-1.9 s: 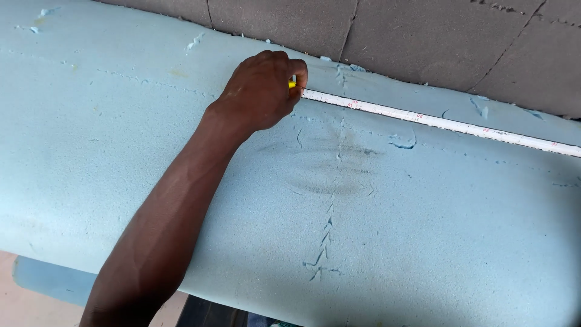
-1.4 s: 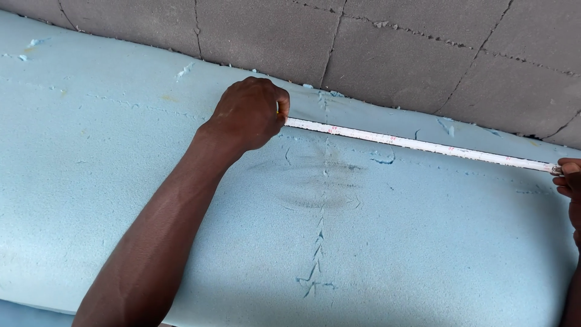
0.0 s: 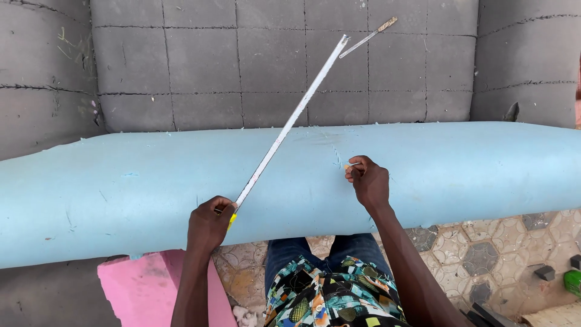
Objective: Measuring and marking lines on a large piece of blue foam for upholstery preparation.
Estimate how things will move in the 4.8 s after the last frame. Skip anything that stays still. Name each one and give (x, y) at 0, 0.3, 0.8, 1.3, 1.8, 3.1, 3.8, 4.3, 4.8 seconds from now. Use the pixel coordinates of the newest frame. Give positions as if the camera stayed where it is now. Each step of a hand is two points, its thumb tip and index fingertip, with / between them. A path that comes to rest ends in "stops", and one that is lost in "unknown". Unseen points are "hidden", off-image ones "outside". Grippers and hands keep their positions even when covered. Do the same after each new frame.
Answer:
yellow tape measure with extended white tape: (287, 129) (274, 116) (320, 78) (329, 73) (327, 76) (331, 78) (332, 75) (330, 80) (326, 77)
small razor blade: (349, 165) (351, 177) (375, 169) (334, 100) (329, 108) (339, 91) (335, 91) (332, 100) (330, 102)
left hand: (233, 206)/(234, 208) (252, 195)/(254, 197) (253, 151)/(253, 154) (273, 100)/(275, 105) (276, 104)/(277, 108) (274, 105)/(278, 104) (276, 103)/(278, 106) (278, 106)/(279, 111) (278, 108)/(279, 113)
right hand: (353, 170)/(351, 165) (354, 180)/(353, 177) (378, 170)/(377, 166) (337, 101)/(335, 98) (332, 109)/(331, 107) (341, 90)/(340, 91) (338, 92)/(337, 89) (335, 100)/(334, 99) (333, 102)/(332, 101)

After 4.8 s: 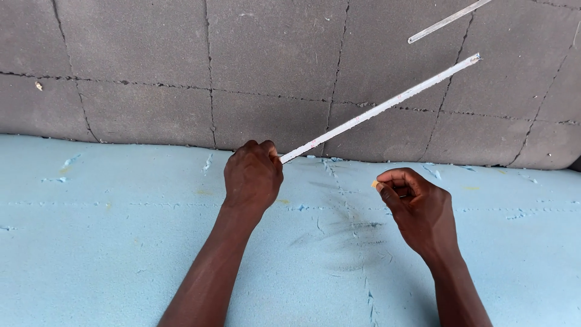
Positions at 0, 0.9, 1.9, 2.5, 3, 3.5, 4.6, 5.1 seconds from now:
yellow tape measure with extended white tape: (377, 111) (371, 95) (379, 93) (385, 96) (384, 99) (385, 99) (390, 101) (384, 104)
small razor blade: (376, 184) (330, 150) (330, 151) (333, 174) (332, 207) (333, 231) (334, 253) (329, 216)
left hand: (273, 158)/(274, 163) (275, 151)/(278, 157) (280, 151)/(279, 155) stops
right hand: (383, 189)/(381, 182) (332, 157)/(342, 160) (340, 158)/(347, 160) (334, 174)/(334, 176) (336, 205)/(333, 207) (336, 230)/(335, 229) (338, 252)/(339, 252) (336, 216)/(333, 216)

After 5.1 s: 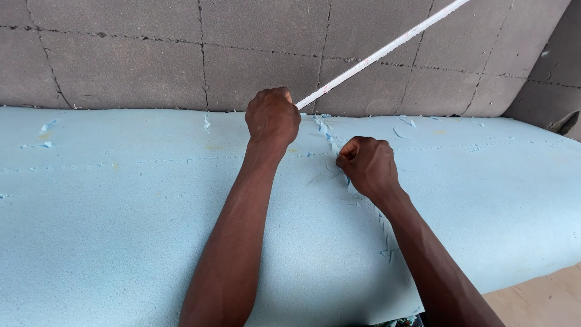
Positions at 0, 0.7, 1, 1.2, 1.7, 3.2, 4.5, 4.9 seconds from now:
yellow tape measure with extended white tape: (383, 52) (367, 63) (371, 63) (366, 67) (368, 69) (309, 199) (326, 225) (322, 211)
small razor blade: (339, 158) (359, 216) (364, 215) (362, 217) (370, 240) (374, 219) (381, 280) (370, 304)
left hand: (289, 105)/(288, 109) (289, 105)/(289, 109) (289, 106)/(291, 110) (290, 106)/(292, 109) (289, 103)/(290, 107) outside outside (200, 325)/outside
right hand: (346, 157)/(343, 158) (363, 217)/(363, 217) (371, 216)/(370, 216) (369, 218)/(368, 218) (378, 243)/(375, 242) (374, 219)/(374, 220) (387, 282)/(386, 280) (378, 305)/(378, 306)

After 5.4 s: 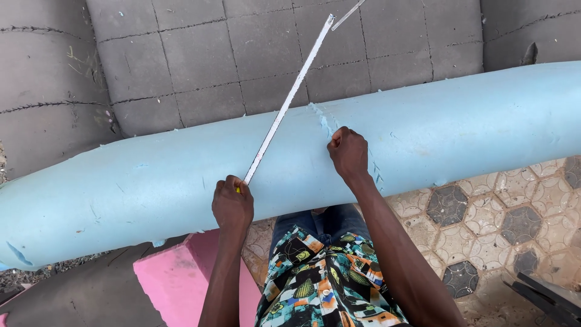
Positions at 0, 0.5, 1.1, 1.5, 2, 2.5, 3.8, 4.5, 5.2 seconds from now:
yellow tape measure with extended white tape: (287, 104) (282, 102) (278, 109) (276, 115) (275, 115) (274, 118) (267, 137) (265, 140) (280, 109)
small razor blade: (330, 143) (347, 171) (340, 175) (336, 156) (340, 181) (341, 201) (341, 210) (334, 207) (339, 255)
right hand: (335, 145)/(334, 144) (351, 171)/(352, 169) (343, 175)/(344, 174) (339, 157)/(339, 157) (345, 181)/(345, 181) (346, 201)/(345, 202) (343, 213)/(343, 215) (336, 209)/(337, 212) (338, 257)/(340, 256)

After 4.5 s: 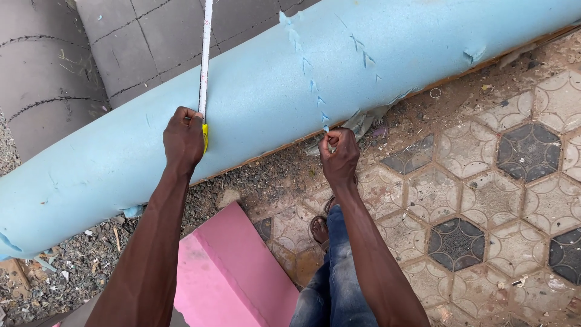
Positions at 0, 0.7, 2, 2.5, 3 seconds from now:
yellow tape measure with extended white tape: (206, 50) outside hidden outside outside
small razor blade: (326, 134) (355, 208) (452, 77) outside outside
right hand: (331, 138)/(330, 138) (355, 211)/(358, 209) (455, 81)/(447, 77) unknown

